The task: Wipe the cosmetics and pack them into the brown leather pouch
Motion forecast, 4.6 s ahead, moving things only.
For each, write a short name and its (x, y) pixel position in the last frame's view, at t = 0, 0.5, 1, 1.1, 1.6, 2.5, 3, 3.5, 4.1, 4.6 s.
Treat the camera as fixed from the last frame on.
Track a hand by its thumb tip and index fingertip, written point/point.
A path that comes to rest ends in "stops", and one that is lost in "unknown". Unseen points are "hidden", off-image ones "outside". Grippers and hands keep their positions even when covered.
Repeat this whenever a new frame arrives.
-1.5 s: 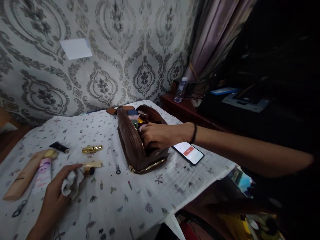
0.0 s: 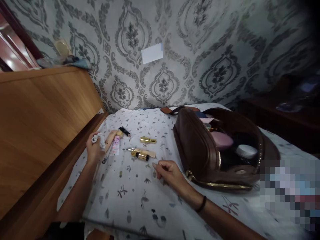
white wipe: (96, 139) (112, 144) (130, 149) (142, 168) (146, 172) (146, 175) (140, 181) (141, 177) (143, 172) (145, 167)
small jar with yellow lid: (119, 134) (127, 139) (136, 146) (150, 164) (152, 175) (153, 164) (149, 177) (149, 172) (149, 172) (153, 168)
right hand: (150, 163)/(159, 177) (149, 168)/(159, 182) (149, 171)/(150, 155) (148, 178)/(149, 153) (150, 183)/(148, 156) (151, 172)/(155, 162) (148, 184)/(147, 173) (147, 182)/(147, 165) (147, 179)/(148, 166) (149, 174)/(152, 164)

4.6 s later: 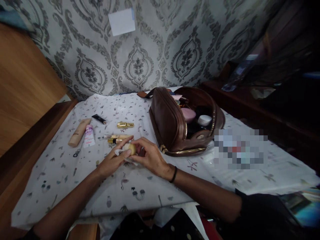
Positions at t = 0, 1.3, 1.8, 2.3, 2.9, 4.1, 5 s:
white wipe: (122, 151) (123, 149) (121, 150) (122, 151) (127, 145) (130, 145) (126, 150)
left hand: (131, 149)/(133, 136) (132, 150)/(130, 136) (131, 149)/(129, 139) (129, 148)/(129, 140) (127, 148)/(128, 132) (130, 150)/(132, 145) (129, 150)/(132, 142)

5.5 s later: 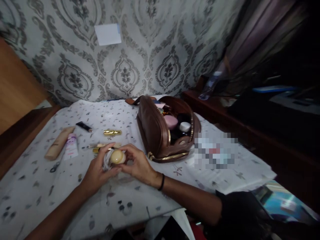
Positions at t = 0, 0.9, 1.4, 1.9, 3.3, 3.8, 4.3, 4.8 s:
white wipe: (107, 160) (107, 169) (109, 168) (108, 167) (112, 162) (113, 162) (110, 160) (81, 153)
small jar with yellow lid: (118, 157) (117, 162) (118, 158) (118, 158) (176, 123) (175, 127) (173, 129) (173, 129)
left hand: (118, 164)/(114, 145) (114, 156)/(111, 167) (116, 161)/(117, 152) (115, 158)/(116, 157) (111, 159)/(116, 162) (110, 159)/(115, 162) (108, 155)/(112, 164) (77, 138)/(83, 146)
right hand: (115, 167)/(116, 153) (117, 165)/(116, 158) (118, 163)/(117, 155) (117, 164)/(116, 155) (173, 128)/(169, 119) (174, 132)/(170, 125) (175, 123)/(171, 117) (119, 139)/(115, 133)

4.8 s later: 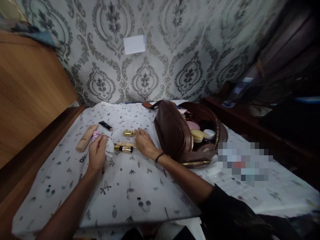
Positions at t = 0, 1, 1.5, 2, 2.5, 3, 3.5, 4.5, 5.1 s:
white wipe: (109, 148) (120, 161) (123, 162) (125, 162) (122, 157) (124, 161) (124, 162) (123, 163) (121, 163)
shiny gold cosmetic bottle: (130, 133) (126, 154) (128, 154) (128, 147) (132, 151) stops
left hand: (106, 135)/(109, 142) (122, 145)/(124, 159) (121, 143)/(123, 154) (125, 148)/(127, 149) (124, 146)/(121, 155) (125, 147)/(128, 146) (125, 146)/(126, 144) (124, 143)/(126, 148) (123, 142)/(120, 152)
right hand: (138, 140)/(134, 134) (124, 155)/(124, 153) (123, 158)/(127, 155) (128, 155)/(129, 149) (129, 154)/(128, 149) (129, 156)/(126, 151) (130, 157)/(127, 150) (131, 158)/(127, 149) (129, 157)/(132, 147)

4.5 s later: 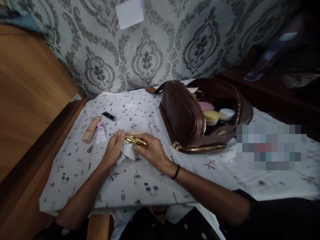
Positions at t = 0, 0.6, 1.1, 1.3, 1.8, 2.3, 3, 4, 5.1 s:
white wipe: (127, 152) (126, 152) (125, 151) (124, 152) (126, 152) (127, 153) (127, 153) (130, 145) (136, 146)
shiny gold cosmetic bottle: (137, 141) (137, 140) (134, 138) (133, 136) (132, 136) (132, 137) (133, 140) (137, 146) (131, 133)
left hand: (126, 132)/(130, 137) (125, 132)/(124, 141) (126, 133)/(125, 136) (128, 135)/(127, 133) (129, 134)/(128, 136) (130, 136)/(130, 134) (129, 136)/(129, 141) (131, 141)/(133, 141) (136, 142)/(137, 134)
right hand: (135, 146)/(130, 138) (134, 145)/(136, 136) (135, 144)/(134, 137) (135, 140)/(134, 135) (138, 135)/(136, 136) (139, 133)/(138, 140) (137, 133)/(139, 145) (135, 138)/(136, 147) (133, 140)/(137, 146)

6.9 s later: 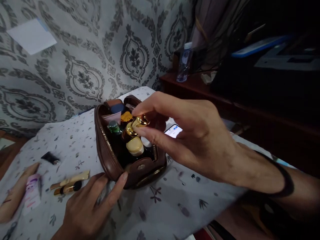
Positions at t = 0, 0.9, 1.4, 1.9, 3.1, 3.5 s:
right hand: (137, 131)/(136, 122) (117, 136)/(109, 136) (120, 133)/(119, 141) unknown

